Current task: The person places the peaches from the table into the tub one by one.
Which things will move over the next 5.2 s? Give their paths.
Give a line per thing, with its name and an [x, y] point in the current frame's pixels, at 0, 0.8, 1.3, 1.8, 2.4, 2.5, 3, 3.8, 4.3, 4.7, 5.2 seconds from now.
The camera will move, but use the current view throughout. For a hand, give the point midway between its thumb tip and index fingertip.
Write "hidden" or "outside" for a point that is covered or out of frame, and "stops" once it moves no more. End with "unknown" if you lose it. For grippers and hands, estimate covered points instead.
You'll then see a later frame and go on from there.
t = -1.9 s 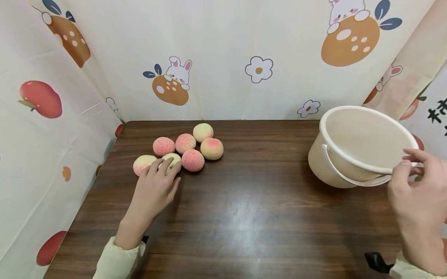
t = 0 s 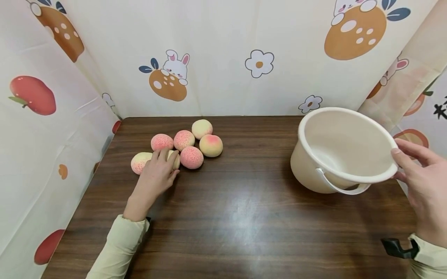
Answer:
cream plastic tub with handle: [344, 150] [328, 156] [318, 161] stops
pale yellow peach: [170, 160] [170, 160] [170, 160] [170, 159] [179, 153] [181, 151] [196, 137] [252, 124] [291, 131] [308, 141] [304, 149]
left hand: [175, 161] [174, 161] [174, 160] [174, 160] [181, 157] [184, 154] [197, 143] [253, 132] [295, 136] [313, 146] [310, 154]
right hand: [397, 144] [374, 143] [362, 145] stops

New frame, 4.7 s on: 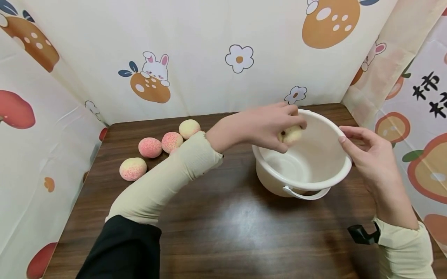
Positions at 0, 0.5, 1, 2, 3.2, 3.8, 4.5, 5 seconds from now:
pale yellow peach: [289, 133] [288, 141] [283, 148] [275, 156] [272, 158] stops
left hand: [295, 138] [294, 145] [284, 148] [283, 155] [286, 140] [260, 109] [222, 129] [210, 139]

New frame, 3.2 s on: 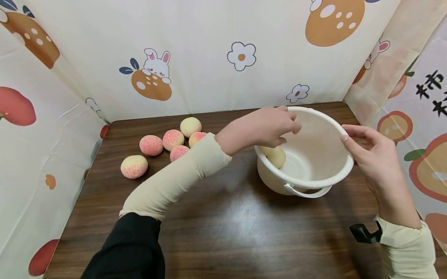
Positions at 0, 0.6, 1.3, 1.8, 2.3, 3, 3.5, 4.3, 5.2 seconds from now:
yellow peach with red blush: [199, 141] [199, 141] [199, 141] [199, 141] [199, 141] [203, 141] [207, 138] [229, 127] [265, 124]
left hand: [288, 138] [262, 107] [223, 127] [212, 137] [212, 140] [211, 141] [217, 137] [238, 128] [270, 126]

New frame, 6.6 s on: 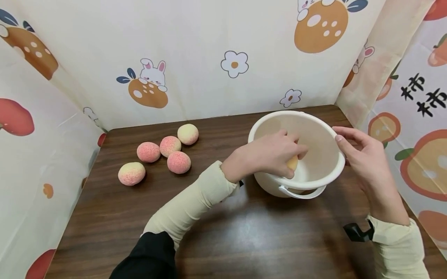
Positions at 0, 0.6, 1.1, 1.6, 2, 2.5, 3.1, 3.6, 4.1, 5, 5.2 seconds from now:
yellow peach with red blush: [288, 160] [291, 170] [289, 174] [289, 176] [288, 176] stops
left hand: [295, 165] [301, 175] [295, 179] [295, 183] [296, 179] [297, 161] [275, 161] [240, 166] [212, 166] [184, 161] [184, 161]

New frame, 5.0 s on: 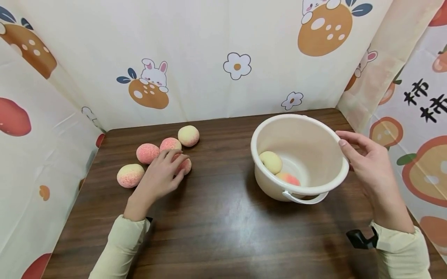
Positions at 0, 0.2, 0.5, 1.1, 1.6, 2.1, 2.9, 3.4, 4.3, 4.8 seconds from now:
pink peach: [180, 164] [180, 164] [181, 164] [183, 165] [186, 164] [198, 158] [224, 146] [245, 136] [289, 145] [299, 157]
left hand: [185, 164] [184, 163] [186, 164] [191, 166] [194, 166] [206, 160] [234, 149] [255, 141] [297, 150] [305, 163]

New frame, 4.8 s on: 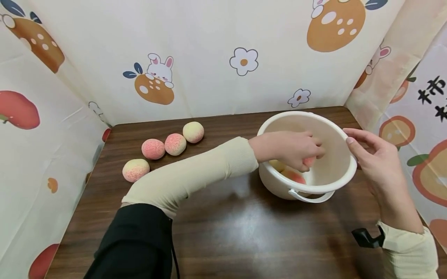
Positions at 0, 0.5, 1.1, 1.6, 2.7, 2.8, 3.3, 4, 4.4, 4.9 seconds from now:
left hand: [311, 161] [313, 169] [313, 167] [310, 165] [305, 161] [304, 160] [300, 155] [297, 147] [278, 145] [254, 142]

